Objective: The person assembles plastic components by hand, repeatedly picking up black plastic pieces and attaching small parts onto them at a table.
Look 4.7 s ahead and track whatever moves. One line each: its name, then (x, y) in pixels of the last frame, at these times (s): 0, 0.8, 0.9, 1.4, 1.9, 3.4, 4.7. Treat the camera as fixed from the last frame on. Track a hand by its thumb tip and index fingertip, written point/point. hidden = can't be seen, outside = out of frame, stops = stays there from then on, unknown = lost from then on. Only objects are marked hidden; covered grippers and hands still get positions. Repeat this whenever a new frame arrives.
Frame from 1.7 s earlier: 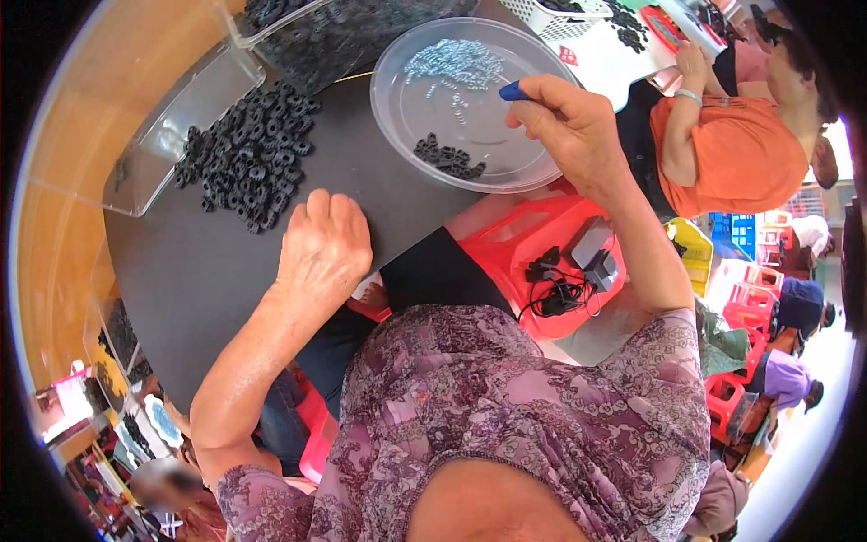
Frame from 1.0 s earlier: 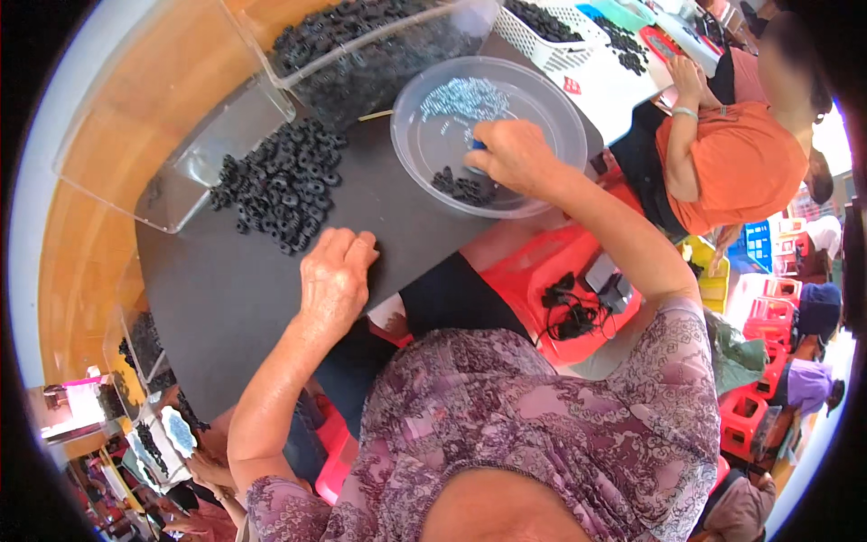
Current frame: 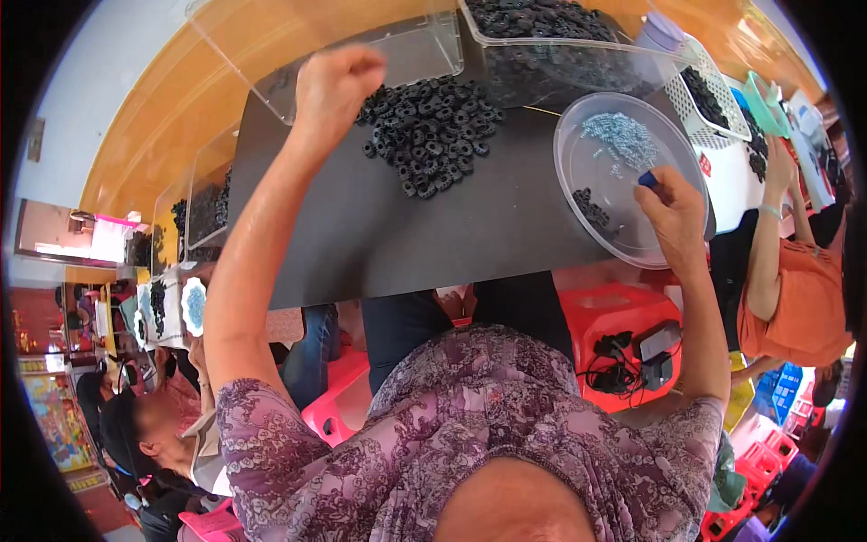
black oval plastic housing: hidden (368, 161) (380, 168) (509, 221) (532, 234) (530, 230) (544, 242)
left hand: (376, 73)/(376, 60) (373, 172)/(365, 153) (385, 182)/(380, 162) (510, 223)/(515, 208) (534, 240)/(530, 219) (530, 235)/(530, 221) (547, 252)/(547, 231)
right hand: (642, 191)/(646, 190) (634, 210)/(637, 203) (638, 211)/(639, 202) (577, 235)/(580, 222) (558, 244)/(562, 233) (615, 185)/(617, 173) (565, 247)/(576, 244)

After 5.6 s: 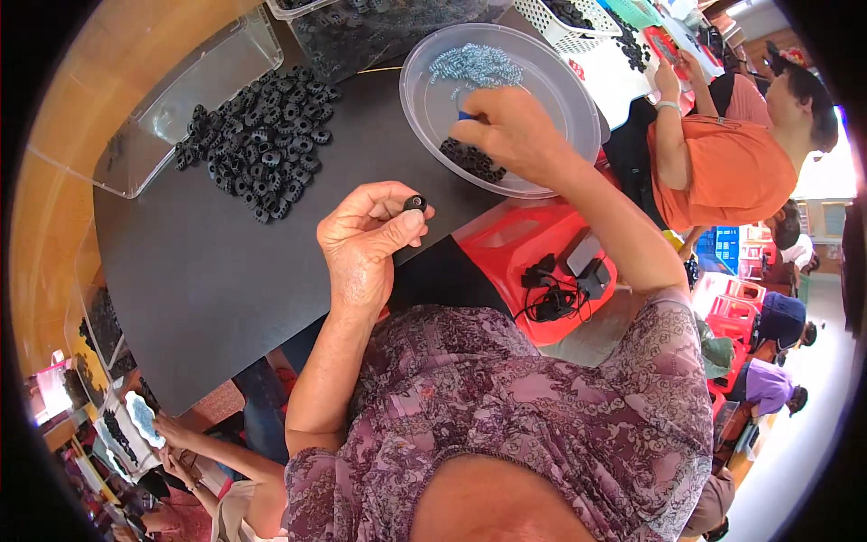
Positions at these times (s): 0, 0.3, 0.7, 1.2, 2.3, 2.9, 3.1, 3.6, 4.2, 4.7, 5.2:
black oval plastic housing: (416, 205) (416, 205) (414, 204) (414, 194) (411, 208) (402, 198) (367, 196) hidden hidden hidden hidden
small black plastic insert: hidden hidden hidden (431, 182) hidden (413, 192) hidden hidden hidden hidden hidden
left hand: (423, 213)/(415, 194) (421, 212)/(413, 193) (419, 209)/(412, 190) (417, 199)/(414, 181) (417, 210)/(412, 198) (400, 203)/(398, 189) (367, 205)/(365, 188) (362, 212)/(367, 188) (355, 212)/(361, 194) (334, 7)/outside (405, 41)/(434, 12)
right hand: (462, 124)/(479, 126) (455, 128)/(472, 126) (459, 119)/(471, 108) (450, 178)/(444, 166) (436, 203)/(440, 197) (438, 187)/(434, 173) (471, 171)/(475, 152) (542, 131)/(537, 121) (499, 108)/(505, 105) (483, 112)/(490, 109) (505, 109)/(519, 106)

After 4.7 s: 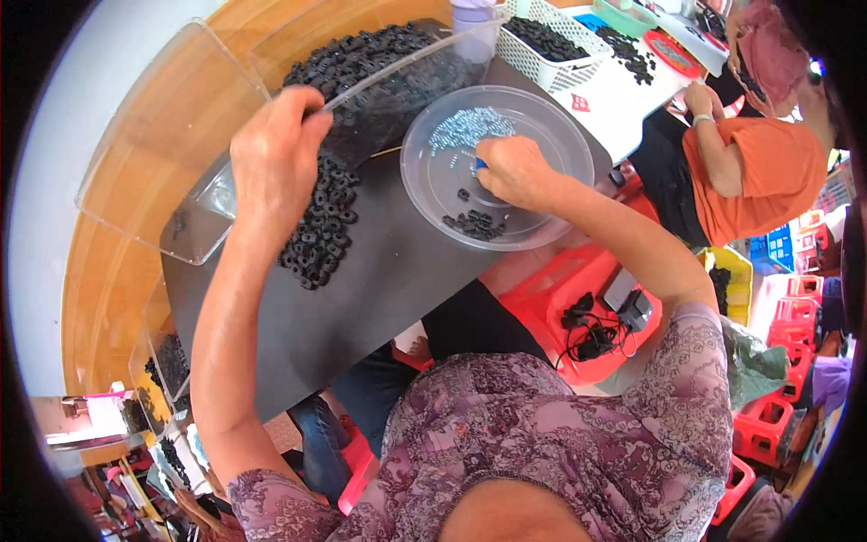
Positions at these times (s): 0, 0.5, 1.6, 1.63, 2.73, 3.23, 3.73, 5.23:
black oval plastic housing: hidden hidden (309, 288) (309, 288) (360, 277) (408, 268) (422, 270) (437, 288)
small light-blue spring: hidden hidden (504, 188) (505, 188) (467, 230) (433, 261) (432, 267) hidden
left hand: (321, 119)/(313, 108) (383, 135)/(394, 107) (312, 295)/(304, 278) (311, 296)/(304, 279) (358, 277)/(356, 252) (399, 265)/(399, 252) (417, 271)/(412, 256) (437, 291)/(435, 273)
right hand: (484, 170)/(491, 165) (497, 165)/(511, 159) (518, 195)/(513, 183) (518, 196)/(514, 184) (483, 226)/(480, 215) (446, 259)/(447, 254) (440, 269)/(441, 257) (438, 279)/(444, 277)

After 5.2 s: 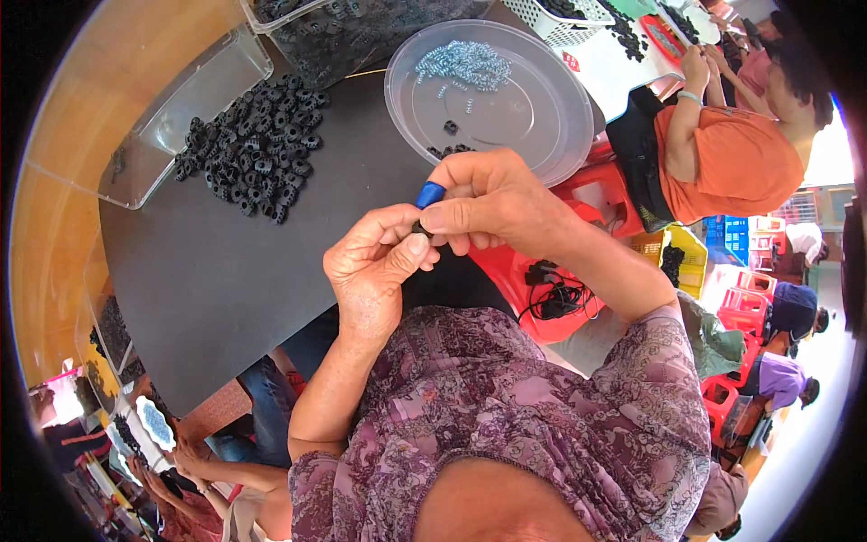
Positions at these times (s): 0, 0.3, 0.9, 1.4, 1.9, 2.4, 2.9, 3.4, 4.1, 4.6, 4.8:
black oval plastic housing: (421, 229) (395, 215) (391, 207) (397, 214) (398, 197) (400, 191) (407, 193) (450, 211) (438, 222) (430, 231) (423, 233)
small black plastic insert: hidden hidden hidden hidden hidden hidden hidden (481, 197) (451, 216) (443, 229) hidden
left hand: (422, 232)/(418, 212) (397, 220)/(397, 202) (394, 209)/(393, 194) (394, 221)/(393, 203) (400, 202)/(401, 179) (402, 199)/(396, 176) (409, 201)/(401, 179) (453, 219)/(445, 196) (441, 227)/(435, 207) (432, 234)/(429, 219) (429, 236)/(426, 222)
right hand: (428, 217)/(432, 216) (456, 165)/(454, 161) (455, 122)/(456, 114) (474, 121)/(470, 108) (440, 218)/(470, 208) (444, 219)/(479, 212) (445, 213)/(467, 206) (496, 199)/(492, 187) (469, 216)/(476, 206) (461, 228)/(469, 218) (455, 231)/(465, 223)

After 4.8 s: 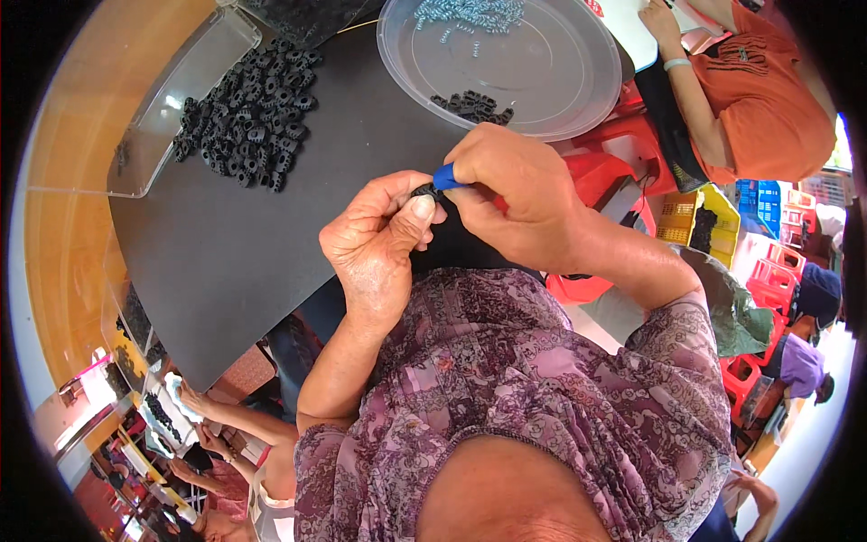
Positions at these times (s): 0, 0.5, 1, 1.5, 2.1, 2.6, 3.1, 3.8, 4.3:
black oval plastic housing: (425, 192) (416, 191) (390, 180) (328, 168) hidden hidden hidden hidden hidden
left hand: (432, 196)/(428, 180) (426, 196)/(421, 181) (394, 184)/(391, 170) (331, 174)/(325, 163) (344, 196)/(341, 183) (339, 194)/(342, 176) (306, 78)/(303, 61) unknown
right hand: (460, 189)/(470, 179) (449, 182)/(449, 176) (419, 172)/(413, 160) (463, 125)/(447, 105) (518, 46)/(509, 36) (475, 54)/(482, 52) (482, 59)/(487, 49) (504, 66)/(509, 53) (520, 79)/(519, 67)

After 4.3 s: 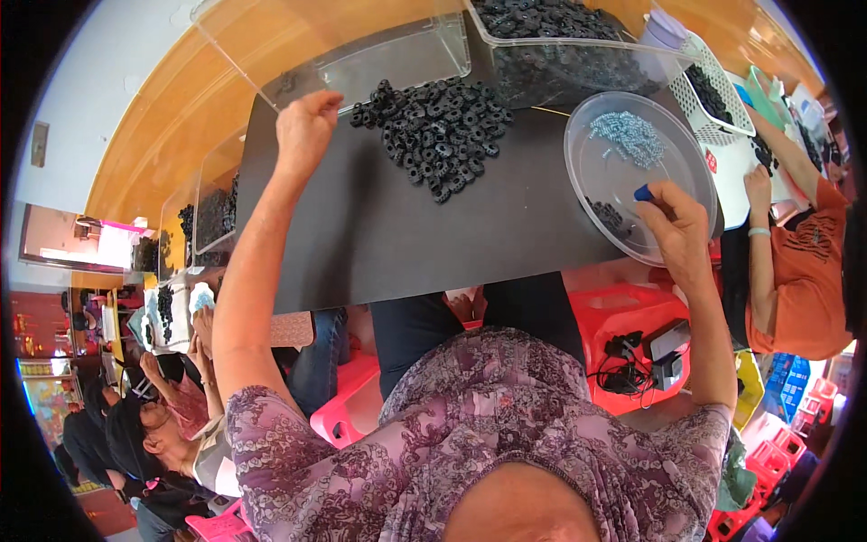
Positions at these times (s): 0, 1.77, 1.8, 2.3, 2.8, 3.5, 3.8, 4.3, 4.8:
black oval plastic housing: hidden (441, 185) (448, 187) (547, 236) (549, 247) (557, 255) (535, 224) (534, 228) (535, 232)
small light-blue spring: hidden (611, 216) (611, 216) (574, 232) hidden hidden hidden hidden hidden
left hand: (334, 108)/(340, 95) (439, 181)/(445, 174) (446, 180)/(453, 177) (550, 248)/(552, 229) (556, 261)/(557, 242) (559, 264)/(559, 246) (533, 225)/(543, 218) (535, 232)/(543, 222) (535, 238)/(542, 225)
right hand: (645, 209)/(647, 200) (625, 224)/(623, 215) (624, 225)/(621, 215) (586, 239)/(586, 224) (569, 246)/(572, 238) (573, 250)/(575, 243) (643, 203)/(639, 192) (627, 210)/(625, 201) (624, 200)/(623, 188)

